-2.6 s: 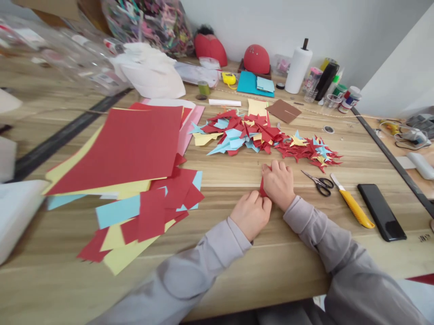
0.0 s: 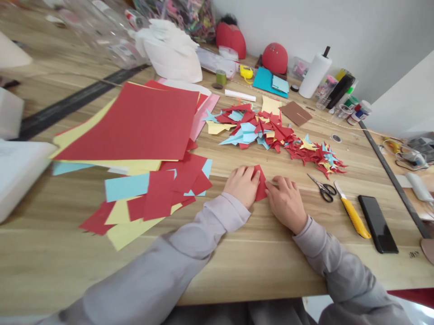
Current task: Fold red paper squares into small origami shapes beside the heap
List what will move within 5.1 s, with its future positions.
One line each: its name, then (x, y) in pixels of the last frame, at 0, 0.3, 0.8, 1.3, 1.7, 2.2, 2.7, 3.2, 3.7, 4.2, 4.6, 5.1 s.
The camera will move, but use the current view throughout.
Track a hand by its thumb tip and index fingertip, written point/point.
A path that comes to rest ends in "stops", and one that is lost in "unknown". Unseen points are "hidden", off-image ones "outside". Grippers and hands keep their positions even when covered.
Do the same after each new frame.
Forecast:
small red paper piece: (261, 184) (260, 183) (261, 180) (261, 181) (261, 178) (260, 185) (260, 185) (261, 183) (259, 177) (275, 162) stops
left hand: (257, 181)/(259, 173) (258, 181)/(259, 173) (262, 183)/(261, 171) (262, 184)/(261, 171) (263, 185)/(264, 171) (258, 179)/(263, 168) (258, 178)/(263, 167) (255, 171)/(256, 165) (245, 169)/(257, 160) (266, 166)/(265, 166) (277, 156)/(274, 155) (270, 161)/(278, 154)
right hand: (267, 191)/(265, 183) (267, 191)/(266, 184) (266, 186)/(264, 178) (267, 188)/(265, 180) (268, 192)/(264, 182) (266, 190)/(265, 180) (265, 184)/(263, 176) (264, 205)/(268, 197) (272, 185)/(268, 187) (295, 160)/(284, 161) (281, 155)/(279, 158) (282, 154)/(279, 159)

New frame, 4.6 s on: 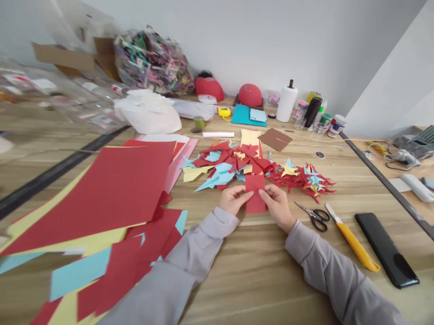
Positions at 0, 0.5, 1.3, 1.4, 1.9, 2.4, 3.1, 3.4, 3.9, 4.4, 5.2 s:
left hand: (256, 192)/(254, 190) (250, 199)/(257, 189) (258, 202)/(257, 196) (257, 200)/(256, 196) (257, 196)/(254, 190) (255, 194)/(245, 185) (257, 201)/(256, 196) (256, 194)/(252, 187) (255, 193)/(253, 191) stops
right hand: (259, 191)/(259, 193) (261, 189)/(260, 193) (257, 199)/(259, 195) (257, 199)/(259, 195) (258, 194)/(262, 195) (257, 194)/(260, 193) (260, 193)/(264, 182) (256, 198)/(258, 193) stops

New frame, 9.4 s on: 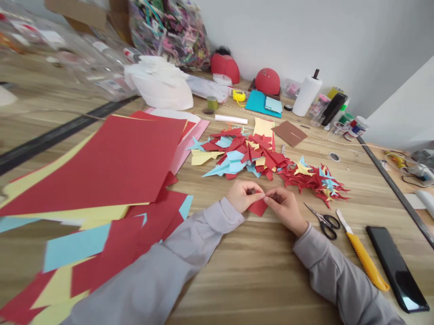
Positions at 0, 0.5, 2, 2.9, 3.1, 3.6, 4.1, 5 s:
small red paper piece: (258, 207) (262, 200) (267, 192) (265, 195) (266, 195) (266, 195) (266, 189) (267, 202)
left hand: (265, 195)/(264, 196) (266, 188)/(265, 191) (267, 183)/(257, 195) (265, 184)/(261, 193) (266, 183)/(256, 194) (266, 183)/(251, 196) (272, 198)/(265, 198) (268, 190)/(266, 199)
right hand: (263, 198)/(264, 199) (267, 194)/(270, 198) (275, 188)/(277, 192) (270, 191)/(274, 196) (272, 189)/(275, 194) (273, 189)/(276, 194) (274, 187)/(275, 191) (271, 190)/(271, 192)

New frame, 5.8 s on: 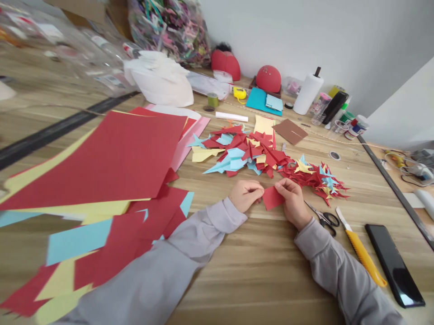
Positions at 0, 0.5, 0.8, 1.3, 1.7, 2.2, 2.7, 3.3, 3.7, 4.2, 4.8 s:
small red paper piece: (273, 197) (278, 190) (269, 192) (259, 193) (258, 192) (257, 190) (262, 193) (267, 201) (268, 203) (270, 196) (269, 201)
left hand: (265, 191)/(263, 200) (260, 185)/(260, 191) (267, 185)/(265, 189) (265, 184)/(266, 185) (264, 182)/(265, 182) (262, 178)/(262, 179) (263, 182)/(263, 184) (268, 189)/(269, 194) (267, 191)/(267, 197) (269, 190)/(269, 193) (267, 193)/(258, 203)
right hand: (276, 183)/(278, 189) (283, 179)/(284, 185) (276, 183)/(276, 187) (266, 192)/(267, 193) (267, 193)/(270, 196) (270, 195)/(270, 195) (272, 186)/(272, 190) (269, 189)/(271, 192) (270, 189)/(271, 192) (272, 186)/(273, 187) (270, 189)/(272, 191)

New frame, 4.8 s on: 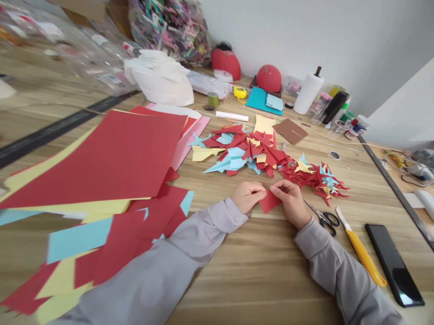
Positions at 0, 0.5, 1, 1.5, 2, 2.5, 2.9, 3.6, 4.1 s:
small red paper piece: (269, 200) (274, 196) (272, 197) (272, 198) (264, 200) (260, 193) (261, 194) (268, 180) (267, 180)
left hand: (268, 192)/(258, 202) (263, 192)/(262, 202) (270, 189)/(269, 196) (270, 189)/(267, 197) (268, 186)/(269, 189) (265, 180)/(263, 181) (266, 180)/(263, 182) (270, 187)/(264, 170) (270, 192)/(265, 166)
right hand: (270, 188)/(272, 191) (276, 183)/(278, 187) (274, 184)/(276, 189) (277, 181)/(278, 193) (267, 191)/(270, 197) (267, 188)/(277, 200) (269, 187)/(276, 199) (280, 179)/(279, 192) (276, 182)/(274, 188)

